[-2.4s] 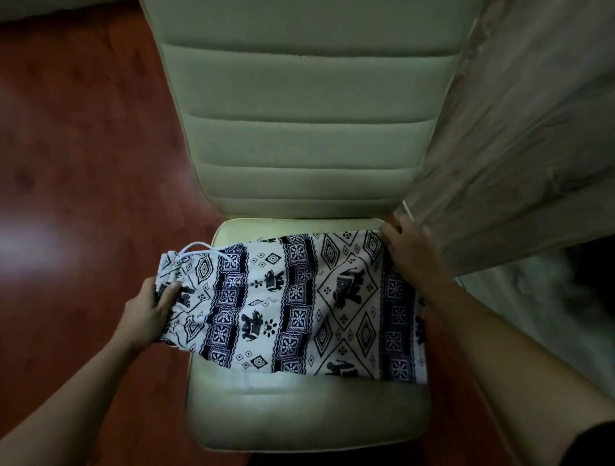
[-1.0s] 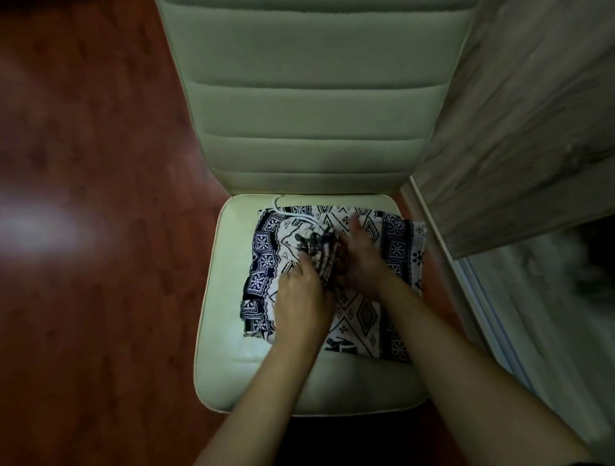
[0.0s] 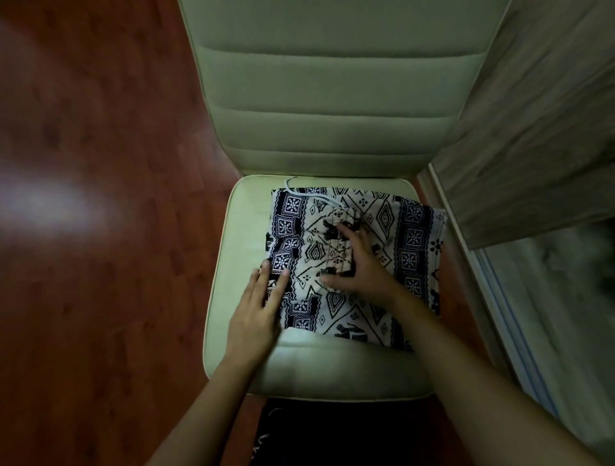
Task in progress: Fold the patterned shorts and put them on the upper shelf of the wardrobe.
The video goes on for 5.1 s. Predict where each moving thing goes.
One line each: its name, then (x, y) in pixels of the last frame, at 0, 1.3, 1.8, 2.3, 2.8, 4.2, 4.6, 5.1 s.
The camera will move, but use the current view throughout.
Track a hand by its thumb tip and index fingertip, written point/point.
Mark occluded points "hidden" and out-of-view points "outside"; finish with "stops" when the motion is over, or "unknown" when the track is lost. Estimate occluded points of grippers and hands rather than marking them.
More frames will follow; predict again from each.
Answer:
black-and-white elephant-patterned shorts: (351, 264) (339, 264) (343, 275) (335, 266) (338, 267) (335, 266) (338, 271) (335, 272)
left hand: (268, 315)/(281, 267) (318, 283)/(318, 239) (344, 351)/(344, 315) (311, 301)/(326, 258) (286, 209)/(272, 231) (265, 271)/(264, 285) (256, 282)/(257, 280) (306, 269)/(286, 236)
right hand: (319, 276)/(336, 223) (365, 208)/(319, 224) (402, 233)/(398, 226) (371, 251)/(381, 223) (406, 225)/(403, 236) (413, 257)/(405, 261) (415, 264)/(408, 278) (355, 265)/(365, 234)

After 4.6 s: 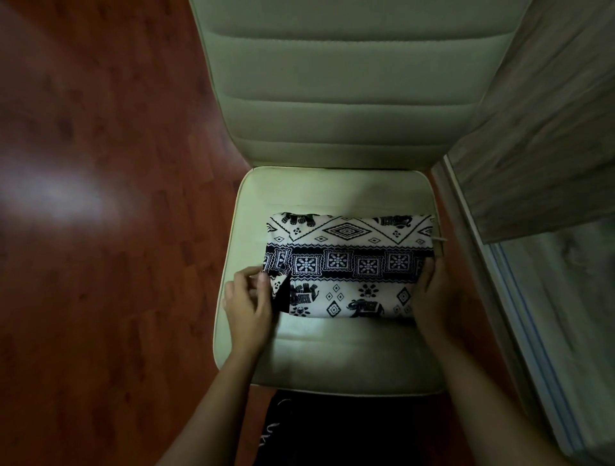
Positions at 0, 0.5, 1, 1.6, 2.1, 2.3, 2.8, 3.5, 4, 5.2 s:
left hand: (265, 276)/(267, 274) (316, 264)/(296, 229) (309, 250)/(261, 241) (304, 248)/(289, 249) (312, 268)/(265, 220) (306, 261)/(272, 219) unknown
right hand: (429, 259)/(421, 274) (366, 260)/(377, 228) (378, 250)/(427, 236) (391, 236)/(412, 228) (365, 268)/(412, 238) (372, 264)/(394, 230) unknown

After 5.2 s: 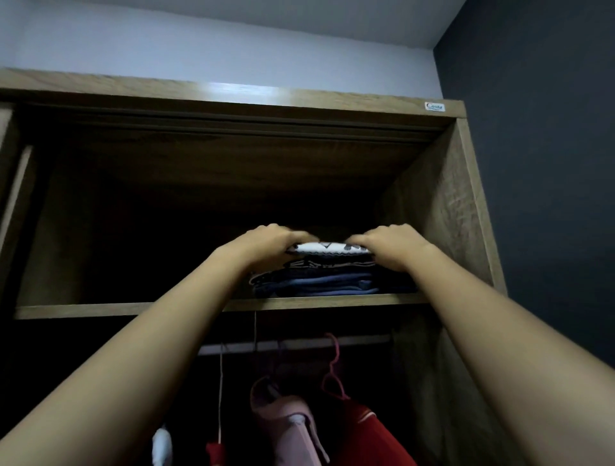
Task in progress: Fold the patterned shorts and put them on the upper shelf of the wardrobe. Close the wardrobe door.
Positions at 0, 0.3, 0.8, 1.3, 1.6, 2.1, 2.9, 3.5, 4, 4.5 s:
wood-grain sliding wardrobe door: (5, 139) (5, 139) (5, 139) (5, 139) (5, 139) outside outside outside outside outside
left hand: (305, 257)/(319, 240) (310, 259)/(315, 242) (225, 306)/(230, 255) outside outside outside outside outside outside outside
right hand: (364, 245)/(340, 235) (345, 268)/(346, 249) (247, 324)/(268, 277) outside unknown

